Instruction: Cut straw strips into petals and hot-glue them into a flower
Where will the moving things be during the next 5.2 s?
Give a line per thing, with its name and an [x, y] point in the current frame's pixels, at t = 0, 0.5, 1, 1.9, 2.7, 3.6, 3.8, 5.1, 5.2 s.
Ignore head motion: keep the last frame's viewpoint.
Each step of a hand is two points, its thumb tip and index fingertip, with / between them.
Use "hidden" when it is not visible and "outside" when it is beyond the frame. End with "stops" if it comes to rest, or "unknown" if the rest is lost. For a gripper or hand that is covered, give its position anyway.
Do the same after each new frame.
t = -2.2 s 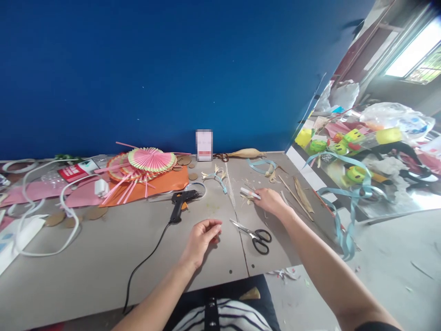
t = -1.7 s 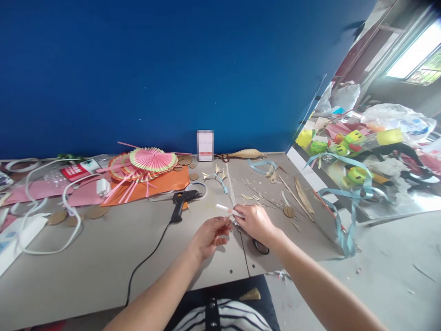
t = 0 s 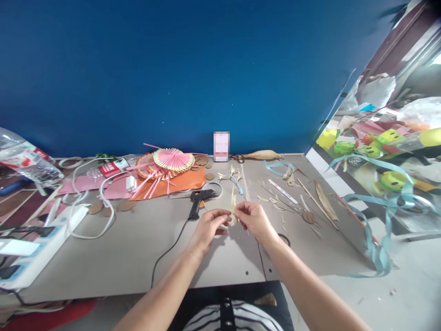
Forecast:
black-handled scissors: [284, 239] [284, 239] [284, 239] [284, 239] [268, 237] [251, 242] stops
pale straw strip: [234, 208] [228, 207] [238, 218] [233, 217] [225, 211] [228, 208] [229, 207] [226, 202] [226, 202]
left hand: [229, 216]/[232, 215] [232, 207]/[228, 211] [233, 207]/[235, 216] [232, 208]/[230, 212] [224, 205]/[223, 210] [228, 205]/[225, 208] stops
right hand: [234, 211]/[235, 214] [234, 217]/[237, 219] [244, 209]/[236, 210] [239, 216]/[238, 220] [284, 247]/[283, 248] [253, 255]/[251, 251] [251, 252]/[252, 251] stops

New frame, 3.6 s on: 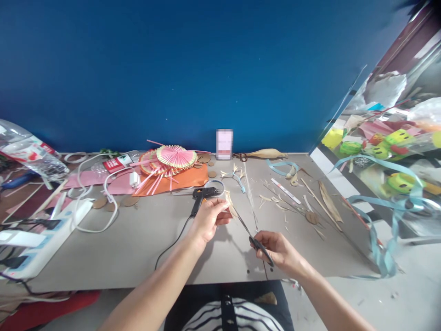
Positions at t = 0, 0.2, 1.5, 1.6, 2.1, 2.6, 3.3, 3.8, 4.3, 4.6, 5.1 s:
black-handled scissors: [254, 241] [254, 240] [253, 238] [253, 238] [254, 237] [255, 238] [256, 239] [259, 241] [264, 243] [265, 242] [263, 246]
pale straw strip: [231, 206] [231, 205] [229, 200] [229, 200] [232, 202] [231, 202] [232, 204] [234, 212] [234, 219] [230, 228] [226, 230]
left hand: [230, 203]/[228, 206] [231, 202]/[228, 206] [232, 200]/[228, 205] [232, 200]/[228, 205] [235, 204]/[232, 208] [234, 205]/[231, 208] [236, 206]/[233, 211] [234, 211]/[232, 214] [234, 216]/[233, 217] [233, 219]/[233, 220] [230, 224]/[229, 221]
right hand: [255, 254]/[253, 250] [254, 250]/[254, 250] [252, 246]/[253, 249] [252, 247]/[254, 249] [253, 247]/[256, 250] [253, 247]/[259, 252] [254, 246]/[260, 254] [258, 249]/[263, 256] [265, 251]/[272, 257] [267, 250]/[273, 257] [265, 255]/[273, 261]

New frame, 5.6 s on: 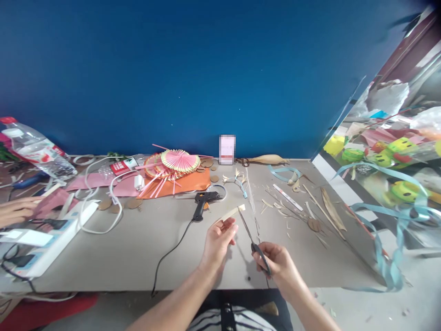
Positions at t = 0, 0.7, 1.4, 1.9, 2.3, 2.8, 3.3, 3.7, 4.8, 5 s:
black-handled scissors: [254, 246] [247, 264] [247, 270] [246, 269] [246, 270] [251, 261] [256, 233] [255, 226] [256, 234] [256, 234]
pale straw strip: [231, 213] [227, 223] [229, 232] [229, 231] [228, 229] [231, 217] [237, 204] [238, 201] [240, 209] [240, 209]
left hand: [237, 225]/[234, 224] [233, 224]/[235, 226] [233, 229]/[235, 233] [233, 230]/[235, 236] [231, 229]/[230, 236] [234, 217]/[233, 224] [240, 206]/[238, 210] [240, 201]/[240, 203] [243, 211]/[239, 216] [243, 211]/[240, 216]
right hand: [250, 254]/[255, 259] [242, 274]/[248, 278] [243, 283]/[248, 288] [241, 281]/[246, 286] [241, 280]/[250, 288] [247, 270]/[254, 277] [254, 241]/[259, 244] [252, 235]/[258, 238] [252, 244]/[260, 246] [253, 243]/[261, 247]

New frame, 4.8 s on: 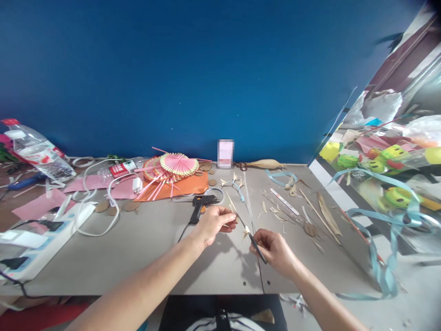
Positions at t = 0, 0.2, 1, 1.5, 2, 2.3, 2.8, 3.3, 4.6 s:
black-handled scissors: [252, 238] [252, 238] [252, 240] [253, 242] [253, 243] [253, 243] [253, 243] [256, 247] [259, 255]
pale straw strip: [236, 212] [236, 212] [237, 218] [237, 220] [236, 220] [237, 221] [236, 221] [235, 229] [236, 241]
left hand: [239, 214]/[235, 219] [239, 215]/[236, 220] [239, 223]/[237, 227] [239, 225]/[237, 229] [240, 225]/[238, 229] [242, 225]/[238, 229] [241, 229]/[237, 232] [237, 243]/[236, 246] [232, 251]/[232, 255]
right hand: [247, 248]/[255, 250] [249, 247]/[256, 251] [251, 252]/[258, 256] [254, 253]/[258, 257] [255, 254]/[256, 258] [252, 252]/[259, 258] [255, 253]/[258, 259] [262, 256]/[260, 261] [270, 267]/[263, 270]

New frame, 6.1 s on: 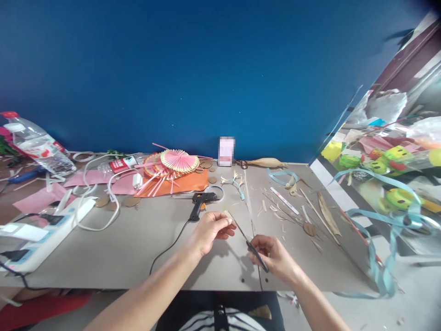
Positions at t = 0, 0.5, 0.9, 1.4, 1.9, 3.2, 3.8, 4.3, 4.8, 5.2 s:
black-handled scissors: [249, 245] [253, 245] [255, 247] [256, 247] [255, 244] [254, 246] [254, 245] [257, 233] [256, 220] [258, 217]
pale straw strip: [228, 216] [229, 217] [230, 217] [230, 217] [231, 217] [233, 223] [234, 226] [234, 222] [240, 229] [234, 232]
left hand: [233, 220]/[233, 225] [234, 220]/[233, 225] [236, 222]/[234, 226] [237, 223]/[235, 228] [238, 224]/[237, 229] [236, 228]/[237, 233] [237, 229]/[238, 234] [238, 225]/[238, 232] [241, 227]/[241, 232] [237, 232]/[236, 235]
right hand: [247, 254]/[251, 256] [251, 256]/[258, 258] [253, 255]/[259, 259] [255, 257]/[263, 260] [253, 255]/[265, 256] [253, 257]/[259, 258] [251, 255]/[259, 258] [253, 242]/[257, 246] [244, 228]/[250, 226] [247, 228]/[252, 224]

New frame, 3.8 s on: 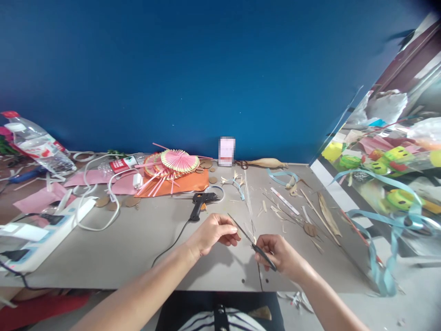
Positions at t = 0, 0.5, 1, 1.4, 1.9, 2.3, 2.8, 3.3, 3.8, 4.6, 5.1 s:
black-handled scissors: [254, 246] [257, 233] [256, 220] [258, 218] [252, 215] [249, 220] [243, 240] stops
pale straw strip: [234, 226] [234, 222] [240, 230] [235, 232] [241, 233] [233, 213] stops
left hand: [238, 229]/[238, 235] [239, 225]/[238, 232] [241, 227]/[241, 232] [238, 232]/[236, 235] [241, 238]/[240, 238] [235, 218]/[234, 220] [231, 214]/[230, 216] [231, 216]/[230, 217] [232, 216]/[231, 217] [235, 217]/[233, 220] [234, 218]/[232, 221]
right hand: [252, 256]/[259, 258] [254, 243]/[257, 246] [245, 228]/[251, 227] [247, 228]/[253, 224] [243, 227]/[248, 221] [244, 224]/[245, 228] [239, 249]/[244, 251] [238, 250]/[245, 251] [237, 248]/[246, 251] stops

